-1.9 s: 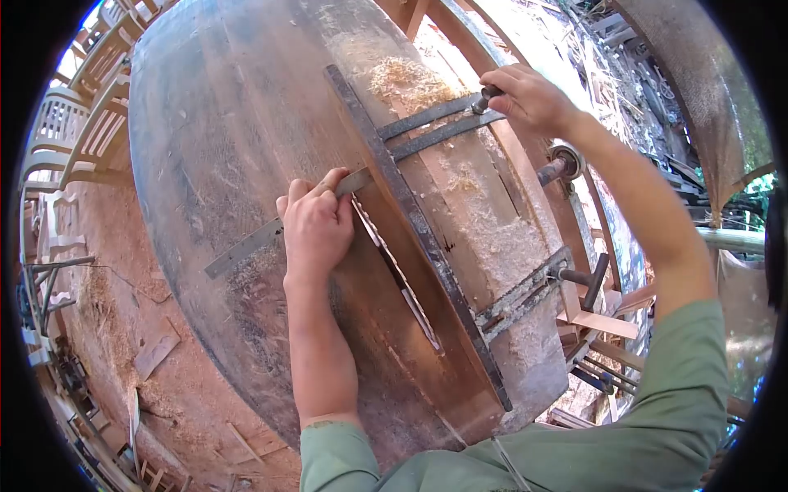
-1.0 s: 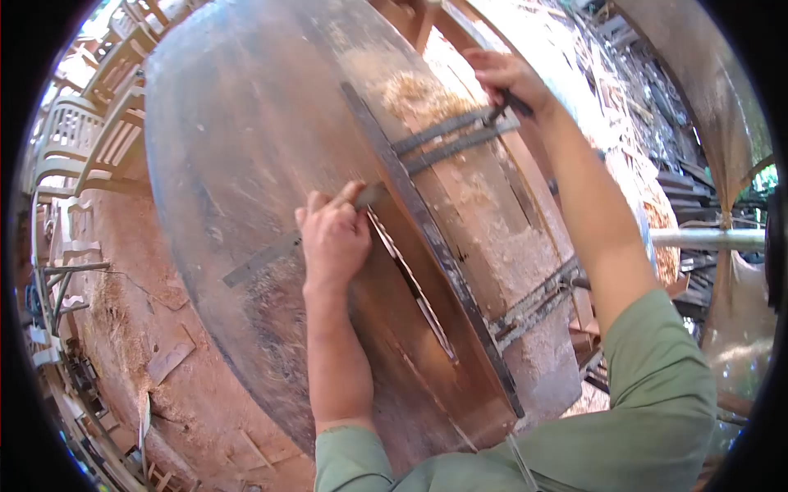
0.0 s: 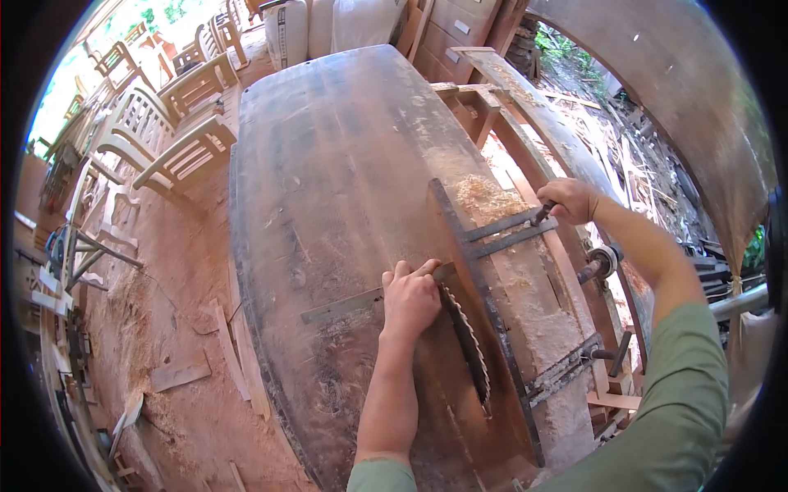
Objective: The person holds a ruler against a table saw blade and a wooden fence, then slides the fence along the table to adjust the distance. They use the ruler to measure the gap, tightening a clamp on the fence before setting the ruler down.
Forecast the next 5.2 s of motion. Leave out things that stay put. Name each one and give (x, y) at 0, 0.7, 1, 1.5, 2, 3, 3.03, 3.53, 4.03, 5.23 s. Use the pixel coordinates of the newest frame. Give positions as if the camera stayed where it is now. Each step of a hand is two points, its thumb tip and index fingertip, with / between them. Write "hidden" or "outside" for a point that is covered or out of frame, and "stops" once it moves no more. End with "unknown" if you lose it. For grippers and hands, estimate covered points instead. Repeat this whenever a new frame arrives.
steel ruler: (377, 295) (386, 291) (386, 290) (382, 292) (365, 300) (452, 394) (452, 402) (435, 427) (433, 426) (440, 425)
left hand: (433, 284)/(430, 286) (435, 281)/(434, 275) (433, 281)/(430, 282) (433, 281)/(438, 267) (433, 279)/(415, 277) (482, 379)/(486, 382) (485, 385)/(488, 391) (472, 404)/(462, 409) (482, 405)/(463, 405) (479, 403)/(476, 395)
right hand: (547, 217)/(541, 202) (540, 199)/(540, 189) (540, 199)/(538, 187) (540, 198)/(542, 193) (542, 189)/(552, 194) (539, 183)/(546, 182) (537, 182)/(545, 181) (477, 332)/(491, 298) (482, 358)/(479, 325) (560, 381)/(566, 353)

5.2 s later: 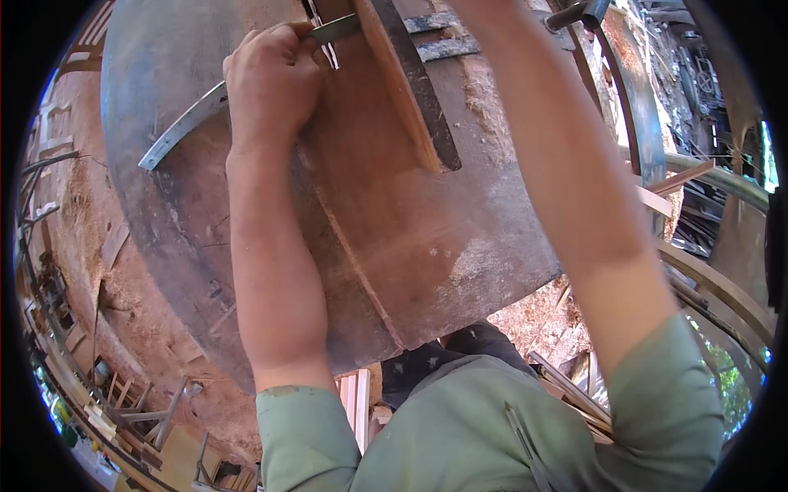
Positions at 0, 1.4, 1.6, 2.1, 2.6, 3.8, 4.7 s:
wooden saw fence with slotted metal brackets: (382, 25) (382, 25) (377, 44) (377, 48) (379, 56) (369, 14) (369, 14)

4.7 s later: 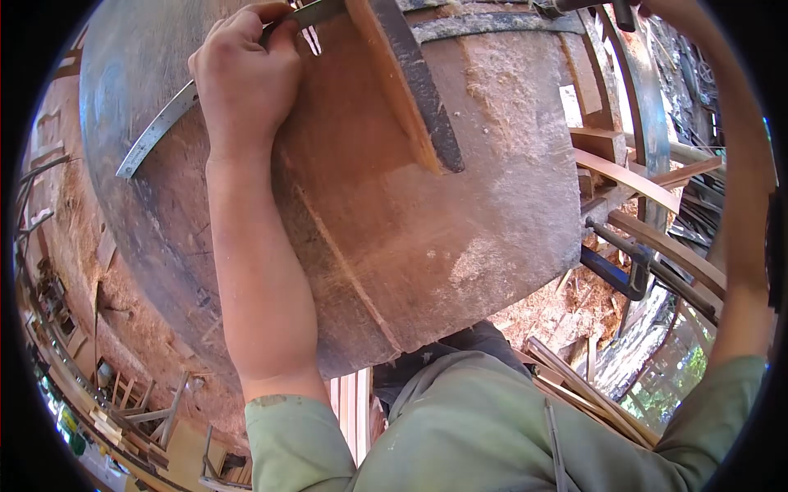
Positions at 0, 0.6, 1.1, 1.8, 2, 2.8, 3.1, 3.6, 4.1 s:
steel ruler: (224, 69) (213, 74) (198, 77) (200, 80) (163, 174) (332, 356) stops
metal T-handle clamp screw: (621, 6) outside outside outside outside stops
left hand: (288, 20)/(280, 8) (286, 24)/(284, 24) (301, 32)/(305, 28) (310, 51)/(310, 43) (270, 65)/(272, 64) (515, 413)/(503, 402) outside outside/(568, 490) outside/(576, 486)
right hand: outside outside outside outside (630, 17)/(630, 23) (372, 340)/(371, 313) (345, 448)/(325, 430) outside outside

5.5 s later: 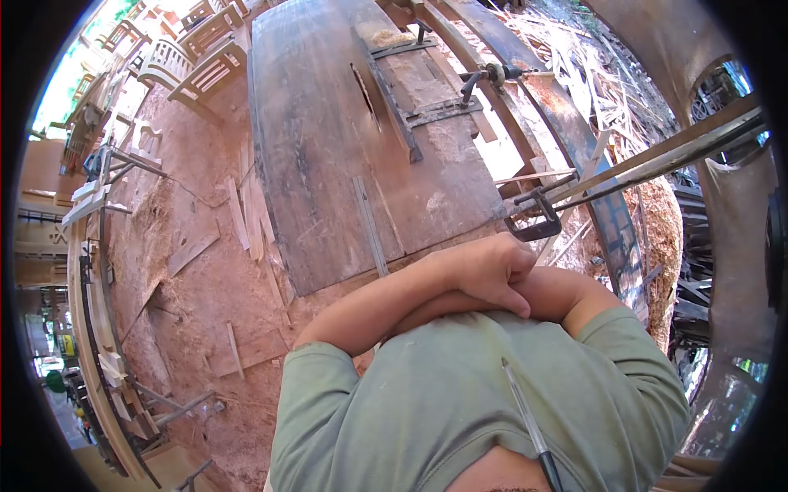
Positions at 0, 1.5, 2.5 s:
steel ruler: (371, 226) (479, 262) (718, 93)
left hand: (519, 314)/(507, 281) (446, 274)/(456, 261) unknown
right hand: (399, 355)/(399, 353) (523, 259)/(524, 234) (623, 254)/(636, 230)

